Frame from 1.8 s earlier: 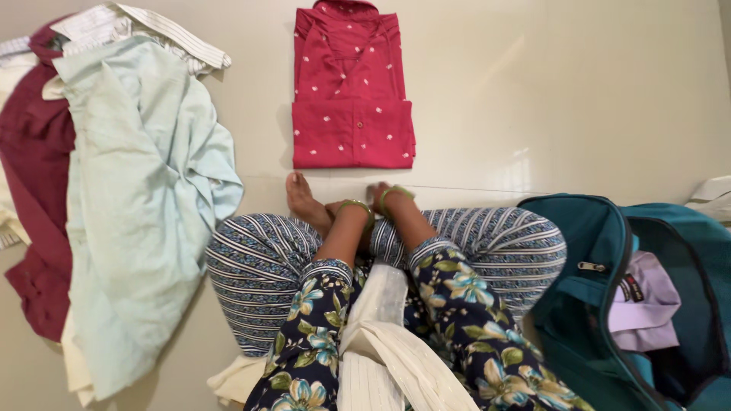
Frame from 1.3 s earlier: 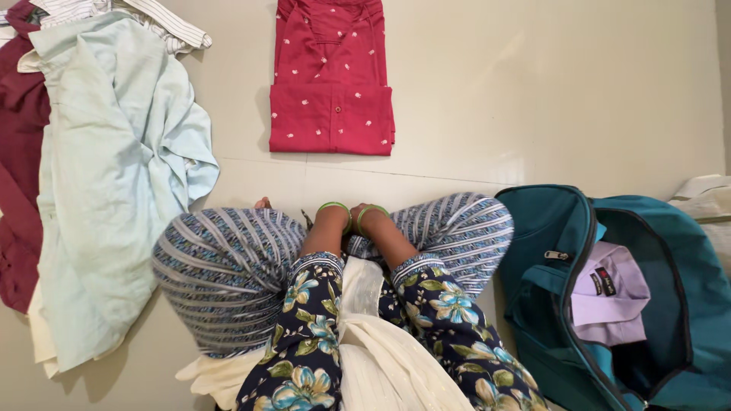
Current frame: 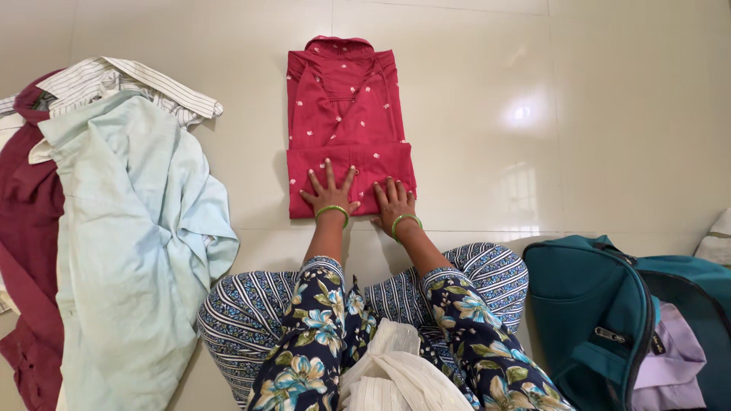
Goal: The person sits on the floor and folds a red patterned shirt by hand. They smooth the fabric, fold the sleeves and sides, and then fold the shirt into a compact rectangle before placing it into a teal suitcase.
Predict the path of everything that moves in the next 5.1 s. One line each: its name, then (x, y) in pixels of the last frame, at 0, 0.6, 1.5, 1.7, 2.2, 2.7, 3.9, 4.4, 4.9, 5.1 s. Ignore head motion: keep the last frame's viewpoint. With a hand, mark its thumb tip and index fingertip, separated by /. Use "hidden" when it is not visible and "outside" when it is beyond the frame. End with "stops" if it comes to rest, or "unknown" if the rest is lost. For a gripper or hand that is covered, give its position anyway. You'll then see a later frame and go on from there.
red patterned shirt: (347, 130) (358, 174) (364, 187) (363, 185) (368, 181) (368, 179) (368, 174) stops
left hand: (359, 205)/(352, 166) (373, 263)/(363, 212) (327, 218)/(327, 201) (318, 221)/(320, 207) (329, 188)/(328, 177) (321, 186)/(314, 175) (341, 199)/(335, 177) (355, 202)/(363, 180) (330, 208)/(323, 178) (338, 211)/(342, 175)
right hand: (373, 220)/(377, 182) (397, 265)/(389, 227) (406, 218)/(413, 203) (409, 218)/(414, 206) (420, 197)/(424, 178) (423, 202)/(428, 176) (429, 204)/(437, 179) (387, 212)/(393, 181) (407, 211)/(433, 182) (389, 223)/(403, 184)

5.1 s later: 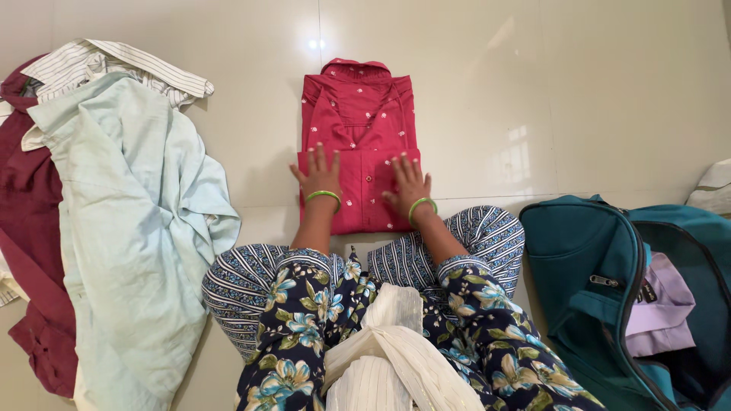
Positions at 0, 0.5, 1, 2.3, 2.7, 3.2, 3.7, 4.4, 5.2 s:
red patterned shirt: (360, 148) (360, 148) (360, 148) (358, 161) (370, 168) (363, 158) (365, 150) (363, 151) (362, 157)
left hand: (333, 185)/(335, 149) (342, 219)/(342, 161) (338, 222)/(340, 173) (331, 216)/(343, 207) (321, 158)/(303, 140) (318, 160)/(289, 152) (314, 153)/(289, 133) (317, 186)/(303, 159) (337, 211)/(341, 170)
right hand: (384, 196)/(396, 156) (375, 218)/(380, 169) (375, 221)/(382, 172) (420, 210)/(414, 201) (433, 145)/(437, 133) (422, 152)/(423, 152) (426, 155)/(438, 138) (419, 166)/(435, 146) (396, 185)/(416, 157)

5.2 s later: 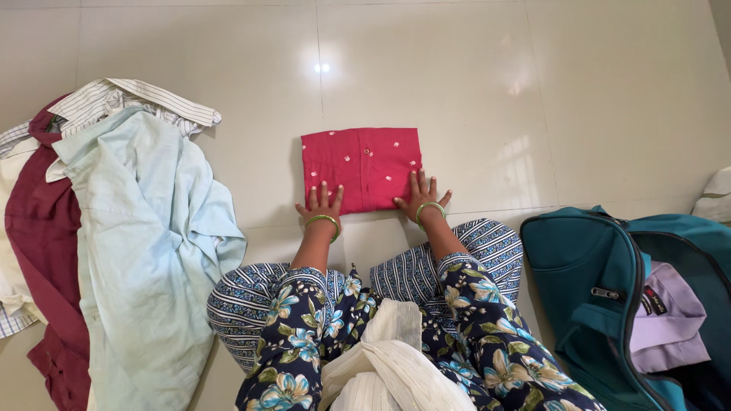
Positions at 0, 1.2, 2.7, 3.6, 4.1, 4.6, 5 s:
red patterned shirt: (362, 170) (362, 170) (362, 170) (357, 186) (363, 188) (360, 190) (347, 174)
left hand: (338, 227)/(340, 187) (378, 162)/(377, 135) (352, 198)/(332, 177) (329, 210)/(292, 199) (329, 211)/(299, 212) (340, 206)/(315, 195) (297, 188)/(286, 171)
right hand: (395, 200)/(413, 172) (354, 236)/(358, 196) (374, 205)/(387, 177) (375, 217)/(386, 188) (360, 241)/(363, 201) (365, 230)/(351, 191) (367, 185)/(365, 176)

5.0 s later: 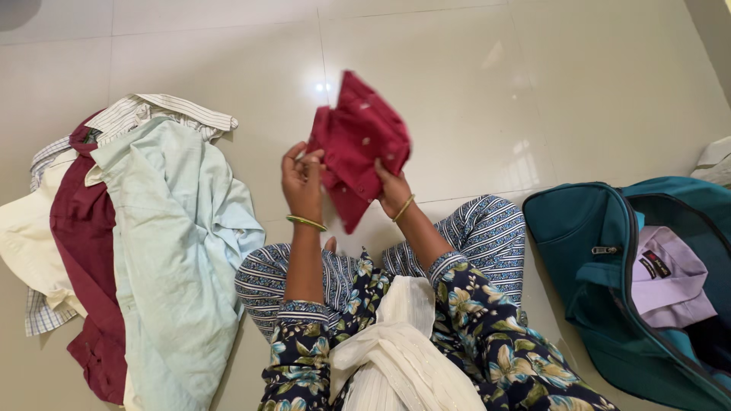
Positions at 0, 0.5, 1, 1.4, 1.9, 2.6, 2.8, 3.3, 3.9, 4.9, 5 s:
red patterned shirt: (359, 148) (376, 182) stops
left hand: (314, 158)/(304, 144) (313, 167)/(310, 158) (334, 183)/(322, 176) (350, 201)/(337, 181) (371, 181)/(367, 172) (372, 190)/(375, 175) (373, 189)/(375, 175) (370, 183)/(372, 178) (375, 179)/(372, 177) stops
right hand: (377, 160)/(375, 153) (418, 191)/(444, 180) (414, 197)/(410, 175) (414, 201)/(411, 175) (395, 181)/(400, 179) (388, 182)/(393, 182) (389, 184)/(394, 183) (387, 187)/(392, 184) (385, 185)/(390, 182) stops

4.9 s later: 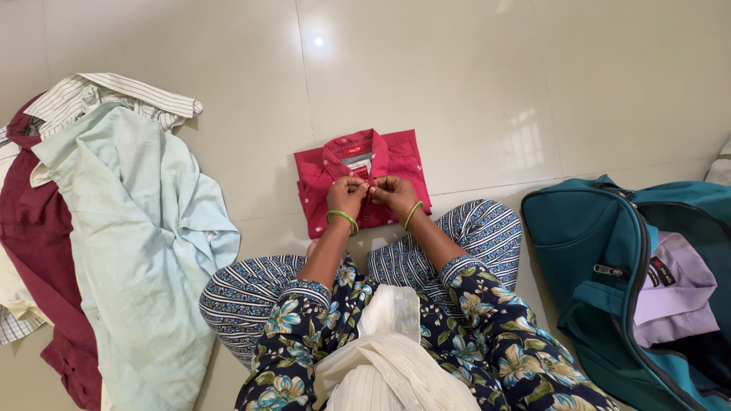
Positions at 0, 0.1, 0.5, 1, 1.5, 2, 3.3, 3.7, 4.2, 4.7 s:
left hand: (365, 184)/(362, 183) (366, 184)/(362, 184) (365, 184)/(361, 183) (369, 192)/(362, 185) (364, 191)/(360, 184) (368, 190)/(361, 188) (349, 184)/(356, 173) (345, 187)/(347, 172) (341, 179)/(337, 162) (317, 185)/(299, 182)
right hand: (373, 190)/(372, 185) (373, 190)/(372, 185) (376, 191)/(373, 184) (374, 189)/(372, 186) (371, 190)/(370, 185) (371, 190)/(372, 186) (369, 199)/(359, 186) (368, 202)/(356, 183) (370, 211)/(356, 182) (406, 168)/(424, 147)

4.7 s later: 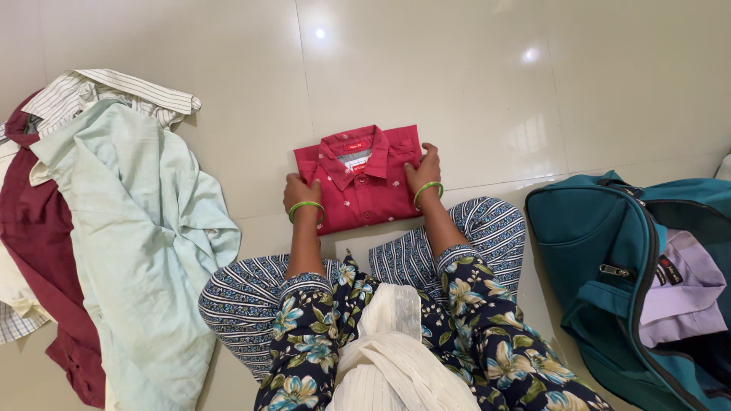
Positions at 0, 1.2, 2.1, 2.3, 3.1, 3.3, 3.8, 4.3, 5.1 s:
left hand: (318, 182)/(299, 179) (308, 171)/(308, 163) (330, 168)/(324, 169) (321, 180)/(311, 165) (364, 196)/(362, 177) (365, 197)/(360, 176) (364, 197)/(359, 177) (359, 192)/(359, 179) (365, 185)/(360, 177)
right hand: (407, 164)/(426, 144) (413, 139)/(416, 135) (393, 159)/(392, 148) (397, 164)/(403, 143) (395, 185)/(402, 160) (375, 200)/(374, 184) (371, 204)/(367, 182) (371, 207)/(365, 185) (374, 205)/(373, 179)

